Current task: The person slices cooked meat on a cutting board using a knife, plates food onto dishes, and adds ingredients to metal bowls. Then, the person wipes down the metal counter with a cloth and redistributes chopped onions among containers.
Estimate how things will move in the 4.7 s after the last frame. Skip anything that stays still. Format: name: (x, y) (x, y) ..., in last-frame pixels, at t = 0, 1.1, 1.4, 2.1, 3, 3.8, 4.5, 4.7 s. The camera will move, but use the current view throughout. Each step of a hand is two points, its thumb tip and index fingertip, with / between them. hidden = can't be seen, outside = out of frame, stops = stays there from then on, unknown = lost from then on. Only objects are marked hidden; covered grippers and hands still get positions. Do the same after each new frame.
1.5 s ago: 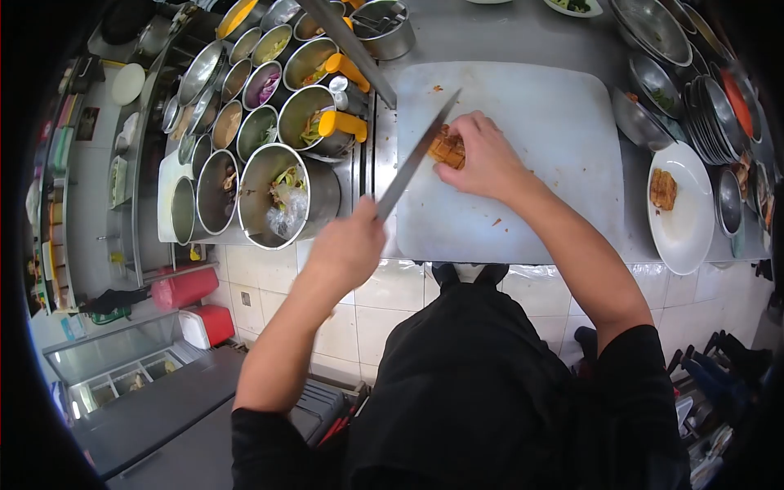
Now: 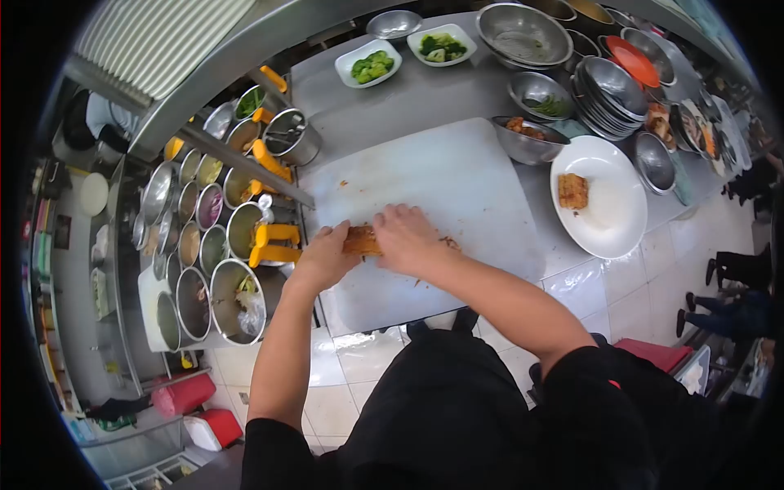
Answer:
sliced fried meat slab: (361, 241) (439, 252) stops
steel bowl of fried chicken: (529, 138) (523, 137) (490, 161) (381, 169) (381, 169) (381, 169) (381, 169) (371, 163)
steel bowl for green beans: (540, 97) (540, 97) (540, 97) (498, 125) (500, 169) (504, 164) stops
bunch of green beans: (548, 107) (548, 107) (548, 107) (502, 134) (532, 140) (577, 175) (606, 202) (606, 202)
left hand: (354, 259)/(345, 221) (489, 172)/(470, 160) (464, 162)/(460, 154) (472, 153)/(454, 156) (468, 177)/(466, 171) (478, 177)/(465, 163) (318, 305)/(316, 287) (240, 334)/(241, 319)
right hand: (384, 254)/(385, 228) (537, 159)/(544, 137) (491, 202)/(496, 183) (512, 171)/(512, 166) (547, 154)/(550, 151) (575, 187)/(582, 171) (440, 193)/(421, 157) (399, 199)/(408, 182)

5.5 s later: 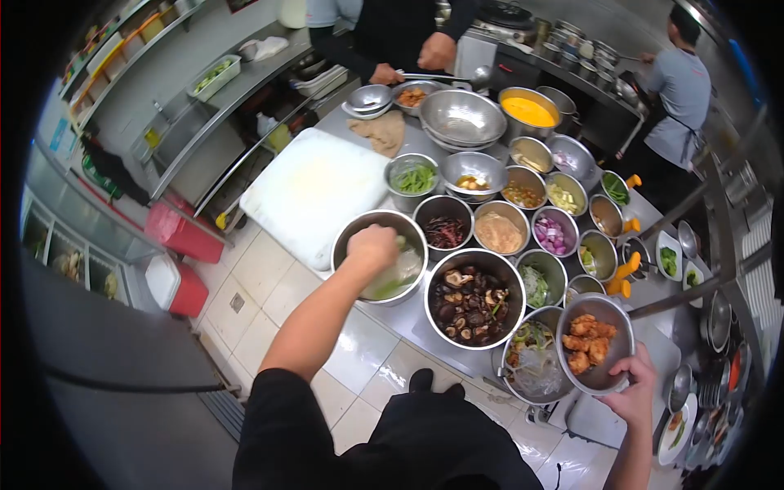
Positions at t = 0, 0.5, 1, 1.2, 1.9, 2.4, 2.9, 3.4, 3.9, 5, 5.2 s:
steel bowl of fried chicken: (595, 343) (540, 310) (586, 277) (597, 264) (608, 242) (582, 213) (583, 223) (564, 196) (587, 222) (621, 312) (627, 321)
bok choy stalk: (394, 249) (519, 202) (604, 247) stops
small metal spoon: hidden hidden hidden hidden (526, 154) (518, 198) (514, 190) (518, 169) (520, 149) hidden hidden
left hand: (393, 248)/(388, 245) (485, 169)/(484, 166) (544, 183)/(545, 177) (528, 137)/(524, 139) (512, 132)/(513, 135) (512, 159)/(515, 160) (510, 157)/(510, 160) (516, 132)/(517, 131) (505, 124)/(506, 129) (521, 126)/(522, 125) (593, 227)/(591, 224)
right hand: (592, 395)/(616, 375) (550, 363)/(574, 340) (583, 327)/(607, 312) (589, 309)/(614, 299) (597, 285)/(621, 281) (571, 245)/(595, 245) (573, 259)/(595, 258) (557, 230)/(580, 226) (578, 256)/(601, 255) (602, 355)/(625, 351) (606, 363)/(630, 361)

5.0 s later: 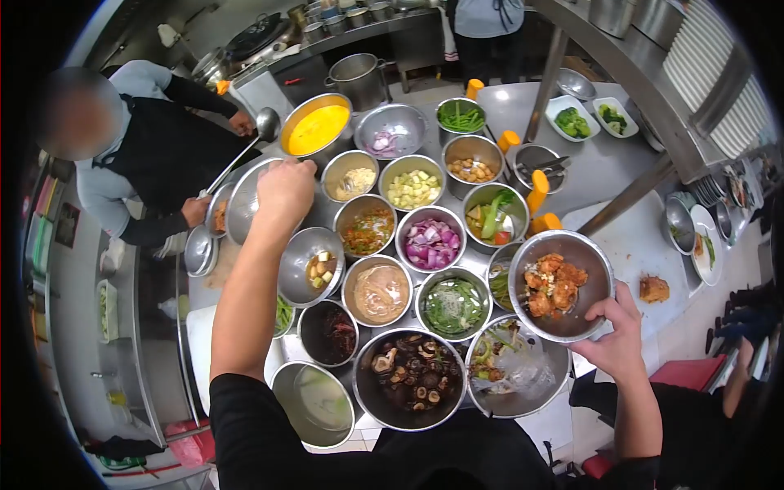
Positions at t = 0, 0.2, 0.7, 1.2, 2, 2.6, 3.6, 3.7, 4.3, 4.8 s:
steel bowl of fried chicken: (561, 285) (574, 290) (570, 282) (568, 280) (487, 321) (450, 320) (396, 299) (404, 302) (400, 295) (397, 301)
bok choy stalk: (494, 214) (494, 214) (501, 206) (509, 198) (506, 342) (476, 336) (427, 315) (433, 318) (429, 313) (402, 327)
metal chili spoon: hidden hidden hidden hidden hidden hidden (275, 292) (296, 281) (294, 275) hidden
left hand: (301, 181)/(303, 176) (460, 209)/(456, 204) (506, 237)/(496, 215) (499, 212)/(491, 205) (326, 189)/(326, 188) (286, 259)/(279, 261) (236, 311)/(237, 305) (269, 280)/(273, 275) (265, 287)/(269, 283) (310, 286)/(308, 264)
right hand: (570, 340)/(594, 319) (580, 344)/(607, 325) (580, 337)/(604, 320) (572, 331)/(600, 316) (501, 372)/(527, 354) (473, 373)/(497, 355) (427, 348)/(443, 327) (435, 351)/(453, 331) (428, 344)/(449, 323) (421, 353)/(438, 320)

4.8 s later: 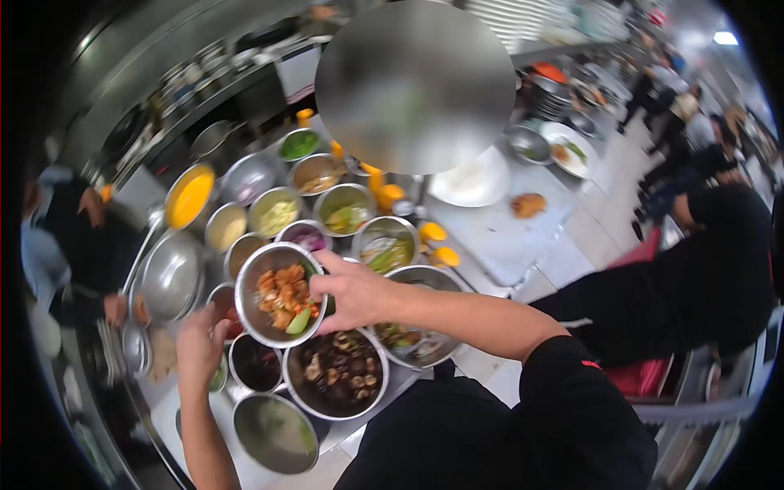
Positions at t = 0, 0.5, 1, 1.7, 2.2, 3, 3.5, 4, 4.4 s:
steel bowl of fried chicken: (282, 294) (538, 294) (532, 303) (560, 249) (575, 218) (640, 133) (667, 125) (673, 110) (668, 89)
bok choy stalk: (300, 318) (549, 309) (540, 314) (567, 255) (581, 221) (643, 141) (671, 129) (676, 113) (671, 91)
handful of chopped green onions: hidden hidden hidden hidden hidden (642, 132) (666, 126) (673, 111) (667, 89)
left hand: (220, 317)/(213, 301) (519, 293)/(517, 274) (526, 313)/(519, 300) (557, 248)/(548, 245) (572, 217)/(564, 222) (635, 133)/(634, 130) (661, 121)/(660, 124) (653, 70)/(650, 68) (644, 50)/(642, 47)
right hand: (321, 330)/(320, 297) (607, 237)/(606, 223) (573, 233)/(574, 229) (560, 169)/(559, 167) (569, 163)/(565, 163) (641, 125)/(641, 128) (669, 134)/(675, 134) (675, 118)/(680, 119) (672, 96)/(675, 96)

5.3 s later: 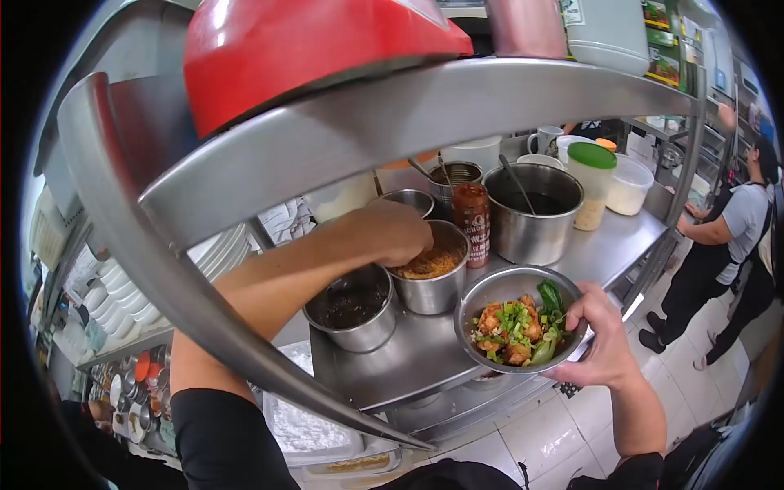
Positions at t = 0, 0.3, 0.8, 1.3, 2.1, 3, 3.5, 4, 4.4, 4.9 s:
steel bowl of fried chicken: (519, 320) (508, 311) (509, 319) (519, 323) (454, 400) outside hidden hidden hidden hidden
bok choy stalk: (548, 325) (536, 314) (539, 323) (547, 330) (466, 383) outside hidden hidden hidden hidden
handful of chopped green onions: (516, 321) (502, 310) (501, 321) (515, 330) hidden outside hidden hidden hidden hidden
left hand: (407, 248)/(411, 253) (417, 250)/(420, 251) (390, 203)/(389, 206) (402, 208)/(397, 208) (313, 474)/(311, 451) outside unknown
right hand: (546, 368)/(577, 327) (535, 357)/(564, 311) (538, 368)/(569, 317) (546, 374)/(577, 328) (497, 443)/(506, 422) outside (160, 476)/(161, 473) (173, 486)/(180, 483) (173, 488)/(175, 483) (150, 487)/(155, 488)

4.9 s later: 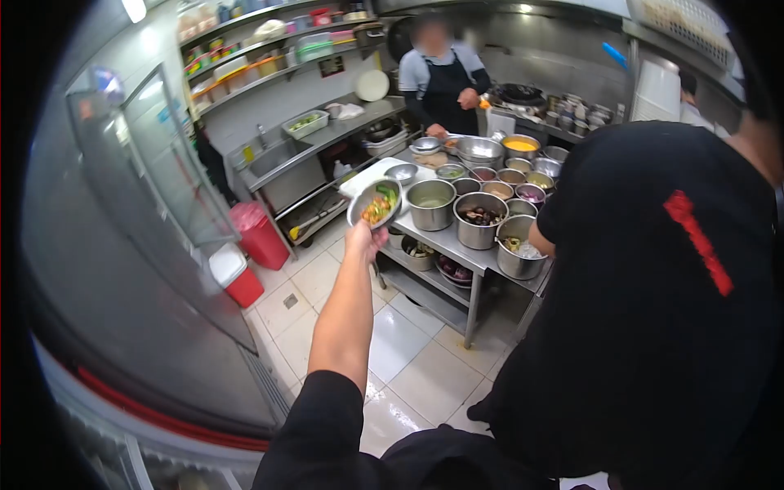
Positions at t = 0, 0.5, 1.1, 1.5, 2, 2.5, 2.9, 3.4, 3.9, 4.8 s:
steel bowl of fried chicken: (375, 205) (372, 143) (391, 154) hidden hidden hidden hidden hidden hidden hidden
steel bowl for green beans: (668, 304) (668, 304) (668, 304) (668, 304) (668, 304) (668, 304) (665, 306) (695, 322) hidden hidden
bok choy stalk: (387, 196) (382, 140) (396, 150) hidden hidden hidden hidden hidden hidden hidden
green cleaning cloth: hidden hidden hidden hidden (692, 314) (692, 314) (692, 314) (685, 309) (678, 303) (648, 330)
left hand: (369, 218)/(375, 217) (363, 151)/(368, 153) (383, 162)/(383, 172) (396, 177)/(399, 179) (460, 166)/(464, 164) (616, 253)/(619, 253) (656, 294)/(651, 292) (687, 311)/(688, 306) (602, 339)/(594, 352) (560, 299)/(569, 335)
right hand: (560, 445)/(568, 447) (519, 434)/(523, 444) (479, 300)/(491, 311) (480, 360)/(493, 375) (588, 366)/(605, 371) (648, 336)/(661, 343) (684, 325)/(697, 324) (675, 319)/(687, 318) (674, 304)/(681, 302) (630, 332)/(639, 326)

